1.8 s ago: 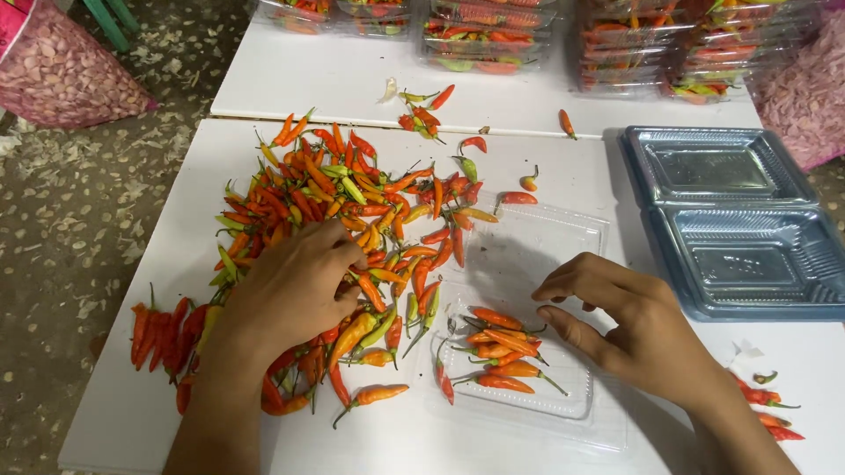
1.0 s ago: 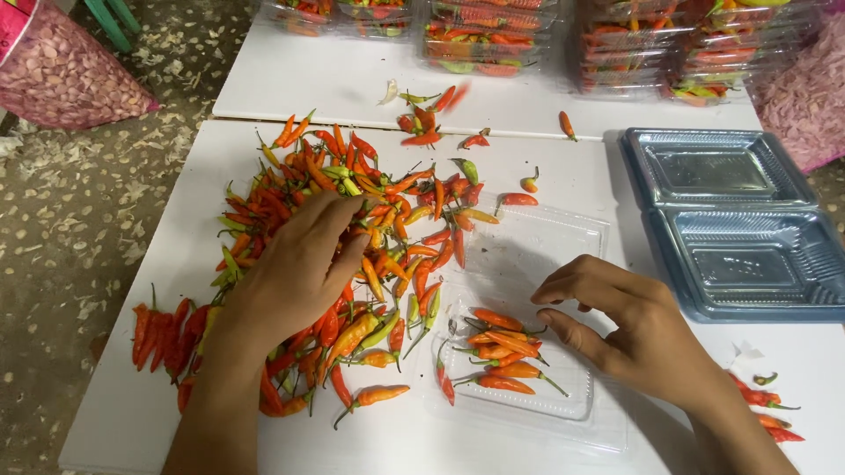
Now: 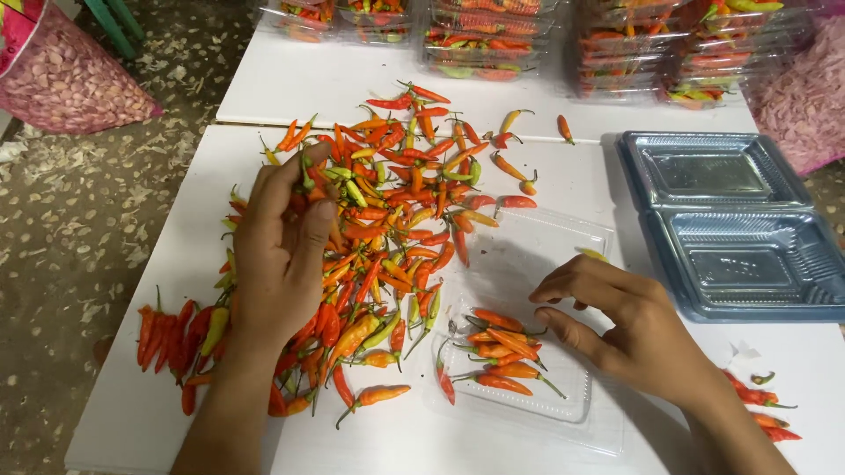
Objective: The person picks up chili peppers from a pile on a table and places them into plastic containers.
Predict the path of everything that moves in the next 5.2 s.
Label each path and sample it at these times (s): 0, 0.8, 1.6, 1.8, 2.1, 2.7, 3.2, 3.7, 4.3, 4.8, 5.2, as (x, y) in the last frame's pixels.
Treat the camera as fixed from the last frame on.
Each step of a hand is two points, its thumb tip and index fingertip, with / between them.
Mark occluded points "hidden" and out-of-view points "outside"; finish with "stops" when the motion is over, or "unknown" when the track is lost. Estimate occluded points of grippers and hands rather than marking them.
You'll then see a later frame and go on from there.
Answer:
wrinkled red chili: hidden (511, 310) (576, 284) (577, 284) (575, 288) (525, 325) (513, 325) hidden hidden hidden hidden
small bunch of red and orange chilies: (312, 191) (451, 272) (438, 287) (439, 292) (448, 302) (461, 338) (465, 351) (469, 333) (471, 355) (481, 343) hidden
long red chili with a hooked tip: hidden hidden hidden hidden hidden hidden hidden (482, 332) (484, 353) (541, 291) (554, 279)
left hand: (324, 202)/(319, 147) (450, 268)/(462, 234) (454, 275)/(448, 282) (457, 277)/(471, 291) (462, 286)/(471, 293) (511, 366)/(495, 346) (500, 371)/(498, 344) (507, 345)/(520, 314) (521, 370)/(514, 313) (502, 339)/(498, 324) (428, 287)/(422, 266)
right hand: (543, 318)/(537, 308) (525, 328)/(513, 305) (579, 297)/(585, 277) (580, 297)/(590, 277) (578, 301)/(585, 283) (530, 338)/(531, 324) (525, 328)/(524, 305) (519, 351)/(510, 295) (512, 353)/(502, 347) (582, 294)/(580, 290) (595, 283)/(596, 278)

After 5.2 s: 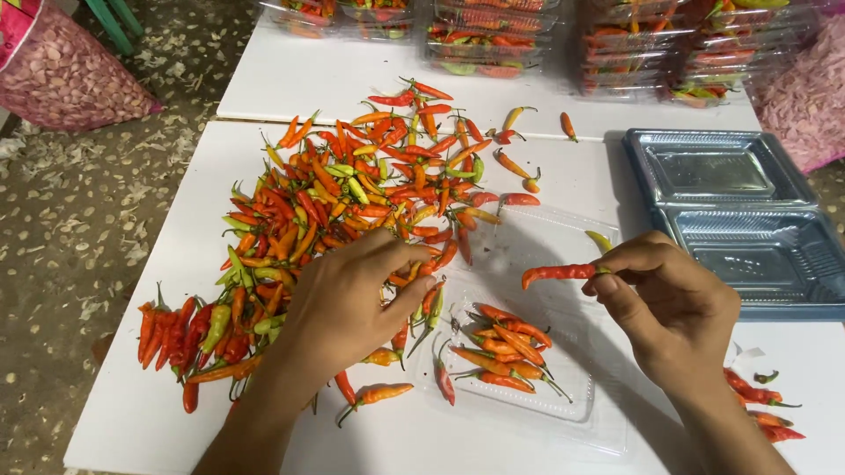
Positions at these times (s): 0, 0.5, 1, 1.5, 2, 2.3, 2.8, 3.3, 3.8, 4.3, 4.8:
long red chili with a hooked tip: (557, 273) (560, 280) (563, 280) (597, 316) (515, 399) stops
smooth orange chili: hidden (437, 274) (473, 286) (489, 348) hidden hidden hidden hidden hidden hidden hidden
handful of mostly red chilies: hidden hidden hidden hidden hidden hidden (439, 171) (429, 176) (479, 273) (473, 273) (459, 263)
pair of orange and yellow chilies: hidden hidden hidden hidden hidden hidden hidden hidden (513, 284) (523, 285) (612, 233)
left hand: (430, 283)/(425, 261) (435, 269)/(461, 244) (458, 289)/(462, 266) (510, 360)/(499, 344) (482, 307)/(481, 283) (425, 225)/(437, 160) (438, 207)/(448, 165) (438, 197)/(450, 169) (511, 299)/(519, 264) (505, 295)/(514, 264) (487, 279)/(491, 251)
right hand: (597, 278)/(598, 273) (602, 275)/(597, 284) (612, 273)/(601, 287) (619, 293)/(607, 291) (545, 368)/(548, 360) (536, 343)/(531, 334) (535, 339)/(527, 324) (537, 332)/(527, 315) (537, 312)/(529, 276) (543, 301)/(540, 279) (651, 236)/(657, 234)

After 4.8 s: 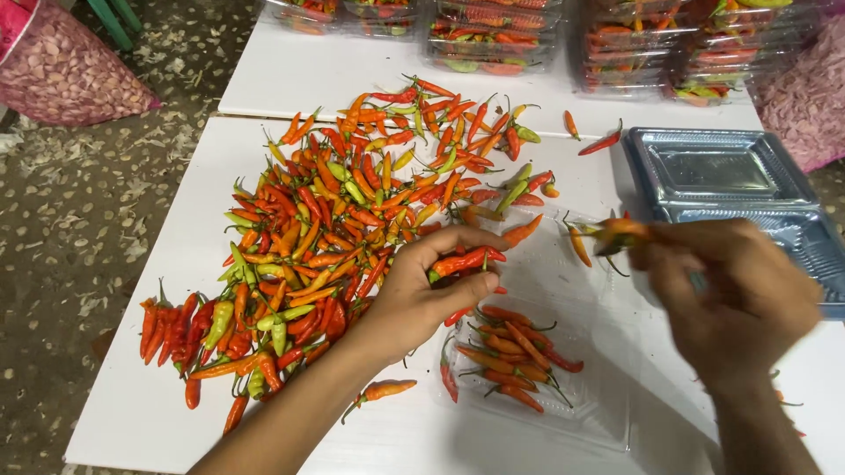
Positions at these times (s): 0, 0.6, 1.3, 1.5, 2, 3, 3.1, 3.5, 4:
pair of orange and yellow chilies: (621, 234) (710, 264) (604, 280) (584, 287) (557, 358) (549, 395) stops
bunch of orange, green and red chilies: (582, 240) (582, 240) (582, 240) (582, 240) (582, 240) (597, 236) (597, 239) (590, 266) (599, 266)
right hand: (658, 236)/(665, 234) (741, 278)/(728, 249) (626, 286)/(627, 264) (611, 295)/(607, 274) (573, 351)/(554, 350) (577, 259)/(590, 240) (579, 256)/(586, 246) (576, 271)/(573, 258) (599, 287)/(594, 257)

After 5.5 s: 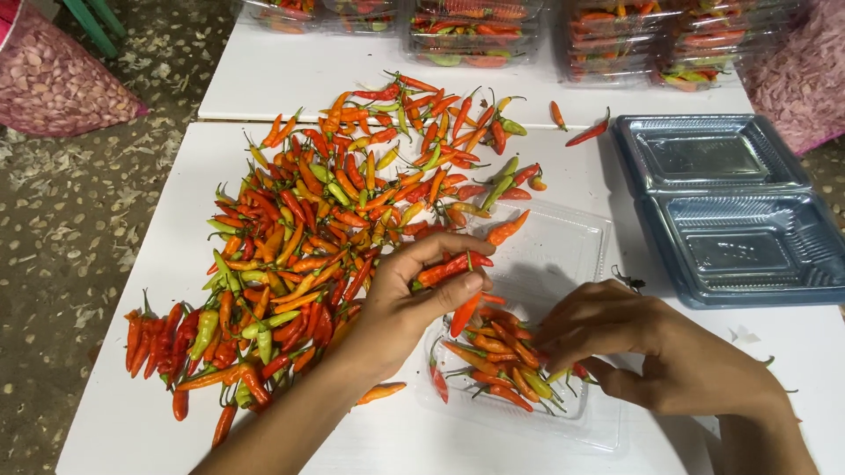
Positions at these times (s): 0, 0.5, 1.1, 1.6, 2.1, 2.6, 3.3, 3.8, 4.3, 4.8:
handful of mostly red chilies: (453, 272) (483, 302) (445, 288) (459, 283) (496, 339) (508, 343) (488, 325) (486, 308) (487, 323) (474, 307)
slender red chili: hidden hidden (569, 308) (560, 374) (567, 378) stops
plump red chili: hidden hidden hidden hidden hidden hidden (550, 313) (577, 306) (579, 304) (587, 289)
left hand: (478, 279)/(487, 253) (495, 295)/(505, 271) (454, 261)/(467, 242) (465, 283)/(480, 252) (513, 360)/(536, 336) (515, 357)/(543, 311) (510, 335)/(521, 299) (500, 318)/(502, 296) (512, 327)/(522, 308) (501, 317)/(505, 293)
right hand: (570, 373)/(541, 373) (537, 333)/(527, 321) (588, 314)/(575, 293) (567, 360)/(557, 370) (560, 355)/(552, 330) (564, 338)/(561, 313) (586, 312)/(585, 310) (614, 298)/(617, 296) (615, 293)/(618, 294) (625, 291)/(634, 280)

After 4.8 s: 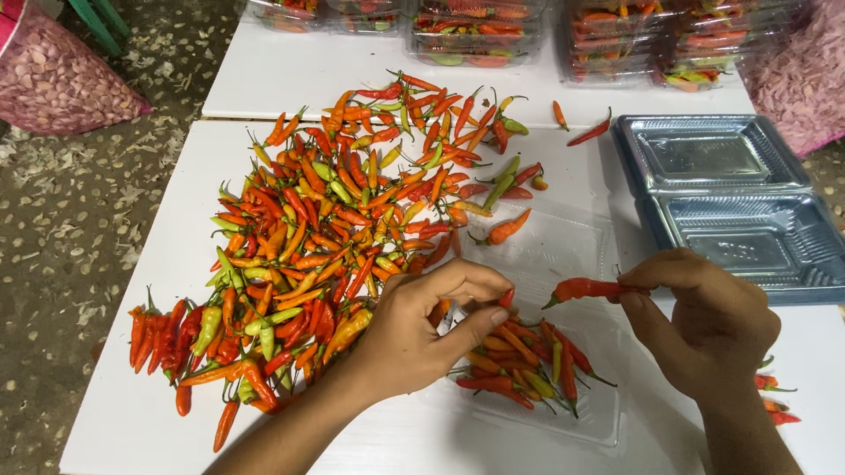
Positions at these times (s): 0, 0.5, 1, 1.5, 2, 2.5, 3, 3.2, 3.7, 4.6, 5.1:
handful of mostly red chilies: (475, 306) (477, 307) (493, 318) (486, 336) (503, 343) (503, 343) hidden hidden hidden hidden hidden
plump red chili: (588, 289) (590, 291) (562, 312) (561, 327) (558, 327) (556, 326) (556, 326) hidden hidden hidden hidden
orange chili with a long stem: hidden hidden hidden hidden hidden (558, 295) (548, 308) (540, 321) (538, 332) hidden hidden
handful of red, orange and green chilies: hidden hidden hidden hidden hidden hidden hidden hidden hidden (512, 202) (495, 191)
left hand: (502, 316)/(506, 292) (503, 314)/(511, 294) (516, 379)/(529, 372) (501, 358)/(545, 305) (507, 379)/(555, 292) (428, 237)/(432, 202) (511, 329)/(520, 280) (527, 332)/(533, 306) (518, 334)/(520, 323) (511, 376)/(497, 368) (506, 378)/(492, 372)
right hand: (625, 291)/(634, 280) (625, 301)/(635, 284) (587, 304)/(585, 298) (552, 331)/(556, 315) (553, 332)/(553, 324) (589, 298)/(589, 293) (579, 307)/(580, 300) (566, 317)/(569, 309) (595, 300)/(586, 289) (512, 226)/(506, 212) (500, 191)/(486, 189)

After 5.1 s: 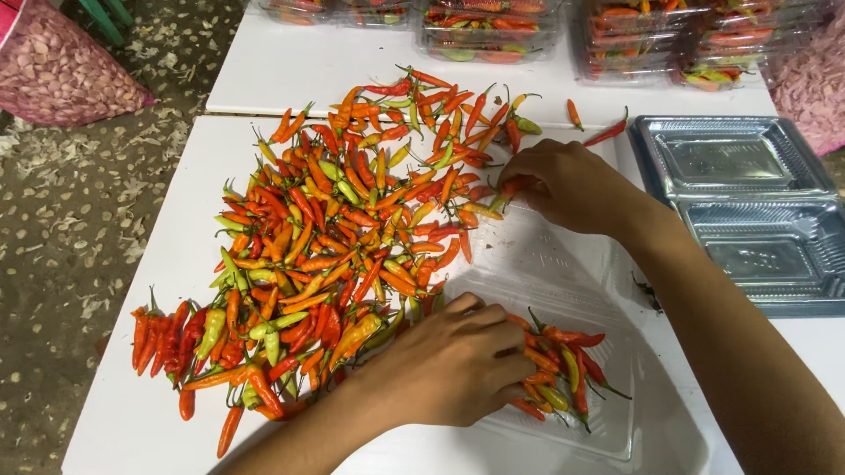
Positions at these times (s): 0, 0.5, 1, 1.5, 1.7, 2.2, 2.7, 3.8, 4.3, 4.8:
handful of red, orange and green chilies: (512, 190) (527, 184) (524, 180) (527, 171) (527, 166) (536, 134) (537, 272) (665, 298) (622, 311) (598, 325)
left hand: (523, 384)/(510, 378) (526, 388)/(507, 379) (527, 391)/(509, 382) (528, 393)/(516, 382) (529, 394)/(514, 383) (537, 385)/(542, 365) (498, 291)/(493, 274) (554, 369)/(549, 354) (559, 357)/(543, 338) (521, 329)/(543, 321)
right hand: (517, 190)/(503, 188) (531, 185)/(514, 168) (528, 188)/(507, 171) (524, 191)/(518, 162) (525, 190)/(516, 158) (543, 155)/(554, 143) (529, 293)/(513, 258) (639, 297)/(642, 304) (598, 321)/(587, 297) (574, 338)/(557, 279)

